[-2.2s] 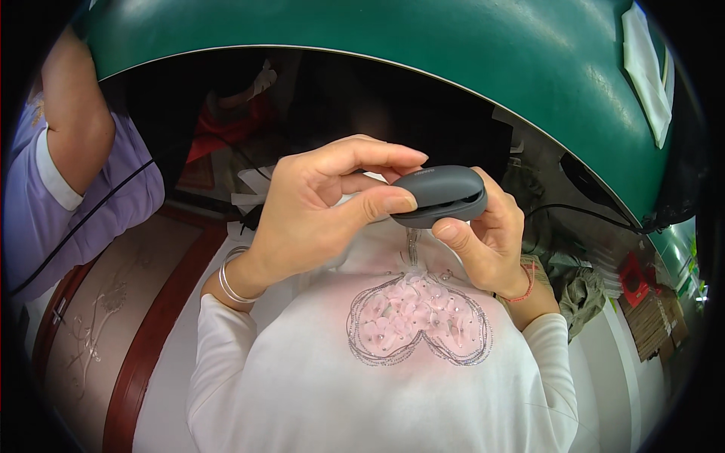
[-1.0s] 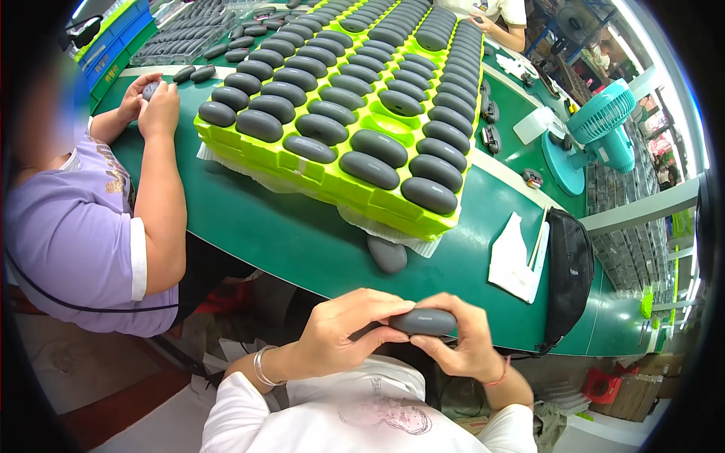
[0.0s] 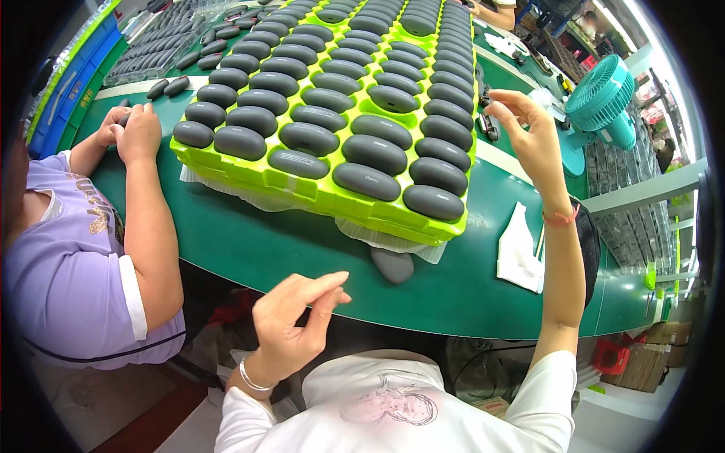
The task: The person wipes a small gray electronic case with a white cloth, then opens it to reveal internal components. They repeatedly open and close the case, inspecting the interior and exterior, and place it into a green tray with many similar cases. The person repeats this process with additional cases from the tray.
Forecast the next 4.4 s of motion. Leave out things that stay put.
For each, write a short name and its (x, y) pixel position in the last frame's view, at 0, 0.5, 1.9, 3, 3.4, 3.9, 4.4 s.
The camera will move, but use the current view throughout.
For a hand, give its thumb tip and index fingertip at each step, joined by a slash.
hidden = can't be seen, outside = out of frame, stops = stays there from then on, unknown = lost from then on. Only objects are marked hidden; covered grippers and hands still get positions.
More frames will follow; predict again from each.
gray lidded case insert with circuit board and battery: (489, 126) (507, 130) (441, 312) (439, 339) (440, 336) (442, 319) (429, 336)
left hand: (334, 289)/(342, 277) (410, 321)/(423, 305) (441, 335)/(435, 297) (451, 356)/(432, 314) (446, 348)/(430, 310) (437, 340)/(427, 305) (427, 342)/(426, 314)
right hand: (489, 109)/(487, 96) (496, 140)/(504, 125) (445, 325)/(456, 289) (437, 360)/(434, 330) (437, 355)/(442, 327) (441, 334)/(455, 313) (452, 334)/(437, 304)

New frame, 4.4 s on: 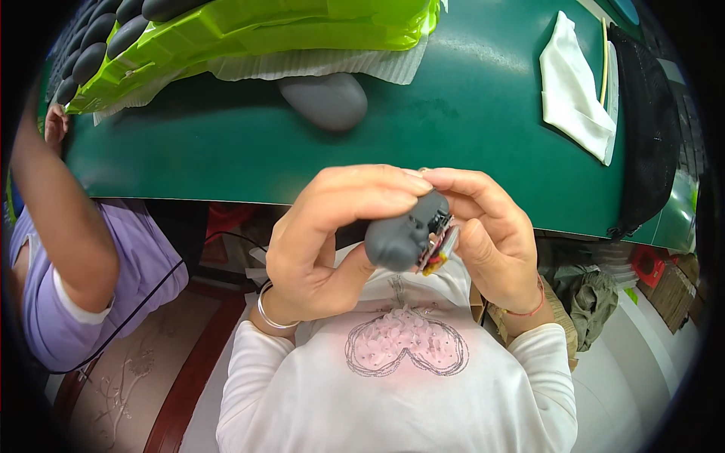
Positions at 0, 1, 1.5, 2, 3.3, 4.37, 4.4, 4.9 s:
gray lidded case insert with circuit board and battery: (412, 233) (430, 237) (440, 254) (435, 260) (422, 239) (424, 236) (424, 237) (430, 248)
left hand: (411, 246)/(397, 192) (385, 231)/(411, 216) (408, 255)/(419, 224) (414, 269)/(414, 231) (382, 244)/(400, 201) (394, 245)/(400, 218) (395, 244)/(399, 218) (399, 258)/(405, 228)
right hand: (459, 232)/(432, 167) (445, 270)/(467, 182) (480, 251)/(463, 199) (472, 263)/(460, 210) (415, 288)/(461, 203) (433, 278)/(427, 174) (431, 281)/(427, 174) (416, 310)/(424, 188)

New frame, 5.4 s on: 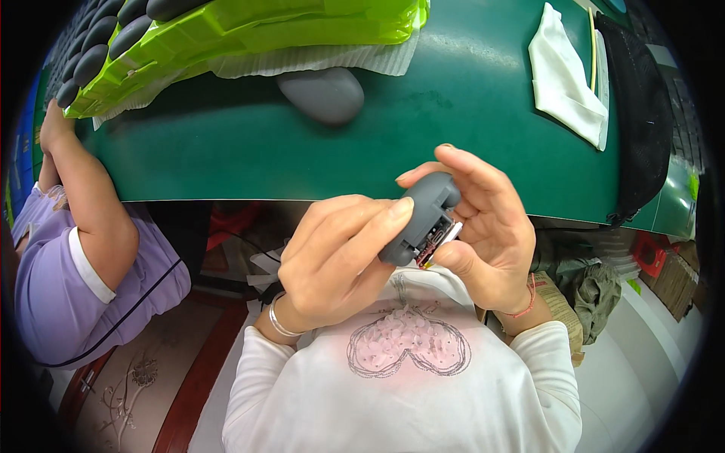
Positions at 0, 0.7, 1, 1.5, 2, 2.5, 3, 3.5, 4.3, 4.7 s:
gray lidded case insert with circuit board and battery: (423, 220) (435, 256) (418, 234) (404, 224) (349, 187) (299, 183) (391, 180) (406, 197) (400, 244) (435, 283)
gray hollow case bottom shell: hidden hidden hidden hidden hidden hidden (460, 175) (494, 201) (471, 183) (450, 192)
left hand: (391, 242)/(403, 204) (398, 259)/(399, 249) (413, 272)/(396, 191) (405, 263)/(395, 174) (364, 229)/(325, 135) (322, 220)/(267, 132) (398, 222)/(362, 117) (412, 248)/(365, 134) (403, 315)/(386, 207) (429, 319)/(422, 244)
right hand: (428, 254)/(439, 146) (426, 241)/(431, 216) (423, 269)/(435, 214) (420, 252)/(418, 205) unknown

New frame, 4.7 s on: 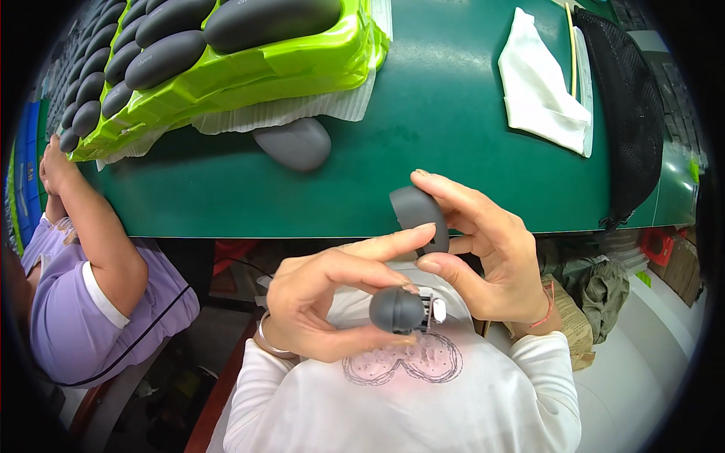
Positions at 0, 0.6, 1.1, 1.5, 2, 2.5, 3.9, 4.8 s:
gray lidded case insert with circuit board and battery: (404, 310) (369, 283) (399, 159) (386, 147) (390, 149) (416, 159) (421, 200) (415, 205)
gray hollow case bottom shell: (420, 222) (434, 222) (478, 192) (440, 236) (490, 180) (513, 178) (464, 198) (449, 202)
left hand: (406, 340)/(390, 276) (383, 317)/(352, 248) (399, 191)/(376, 125) (413, 231)/(431, 226) (386, 166)/(377, 127) (409, 177)/(406, 119) (419, 233)/(393, 161) (413, 237)/(398, 175)
right hand: (424, 266)/(421, 175) (428, 271)/(432, 162) (487, 218)/(478, 134) (452, 259)/(419, 182) (533, 179)/(462, 122) (567, 188)/(483, 118) (441, 238)/(469, 139) (433, 240)/(451, 153)

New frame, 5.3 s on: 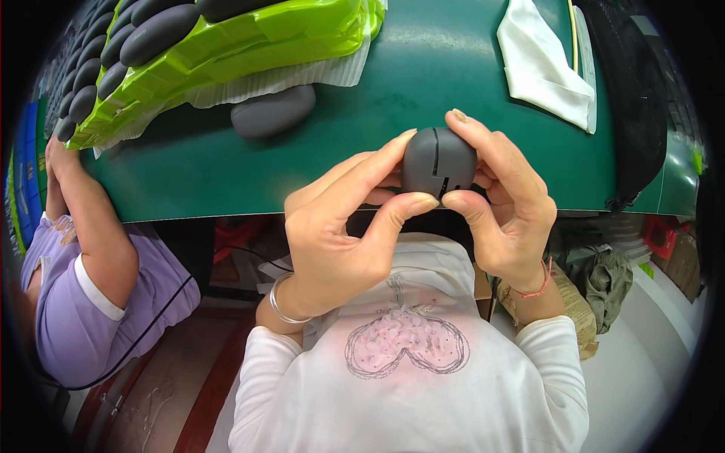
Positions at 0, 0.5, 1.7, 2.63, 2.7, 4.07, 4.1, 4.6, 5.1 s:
gray lidded case insert with circuit board and battery: (424, 164) (415, 152) (431, 216) (390, 279) (392, 276) (362, 270) (363, 269) (368, 270) (370, 244)
gray hollow case bottom shell: (458, 165) (453, 155) (444, 248) (395, 299) (396, 295) (376, 290) (377, 290) (379, 289) (382, 264)
left hand: (417, 196)/(413, 133) (414, 183)/(402, 116) (424, 261)/(414, 188) (391, 304)/(379, 262) (391, 304)/(381, 262) (377, 299)/(354, 253) (378, 301)/(354, 254) (389, 285)/(362, 242) (378, 273)/(359, 232)
right hand: (446, 188)/(453, 115) (439, 182)/(448, 98) (438, 276)/(436, 166) (391, 319)/(397, 259) (394, 314)/(400, 257) (384, 311)/(370, 238) (386, 312)/(372, 240) (396, 299)/(371, 231) (397, 260)/(373, 238)

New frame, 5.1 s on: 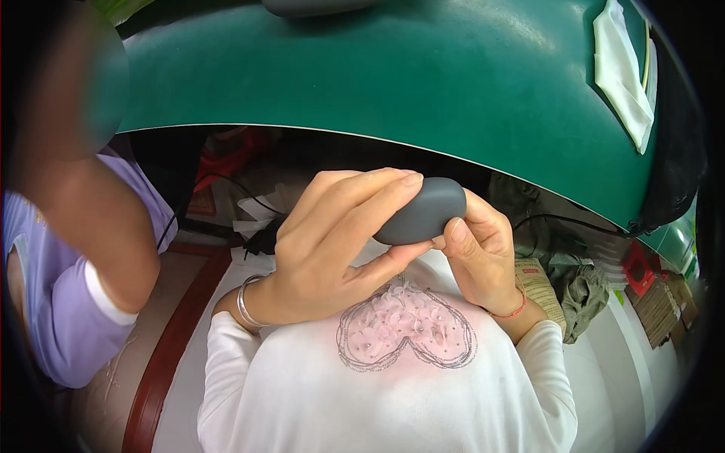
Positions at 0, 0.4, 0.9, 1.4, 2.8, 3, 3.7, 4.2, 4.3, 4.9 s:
gray lidded case insert with circuit board and battery: (419, 200) (412, 211) (426, 216) (423, 206) (402, 231) (409, 224) (432, 246) (424, 254) stops
gray hollow case bottom shell: (425, 228) (418, 237) (432, 251) (426, 235) (404, 248) (409, 247) (430, 274) (427, 286) stops
left hand: (411, 237)/(416, 182) (396, 218)/(393, 159) (392, 231)/(395, 183) (387, 222)/(395, 200) (377, 233)/(387, 205) (382, 231)/(394, 213) (381, 265)/(401, 233) (395, 279)/(392, 235) (395, 284)/(390, 240) (392, 287)/(382, 260)
right hand: (446, 227)/(415, 194) (420, 249)/(418, 194) (450, 240)/(428, 190) (468, 212)/(426, 184) (416, 228)/(403, 214) (426, 229)/(405, 213) (444, 275)/(420, 223) (437, 286)/(409, 241) (436, 292)/(406, 243) (437, 286)/(404, 248)

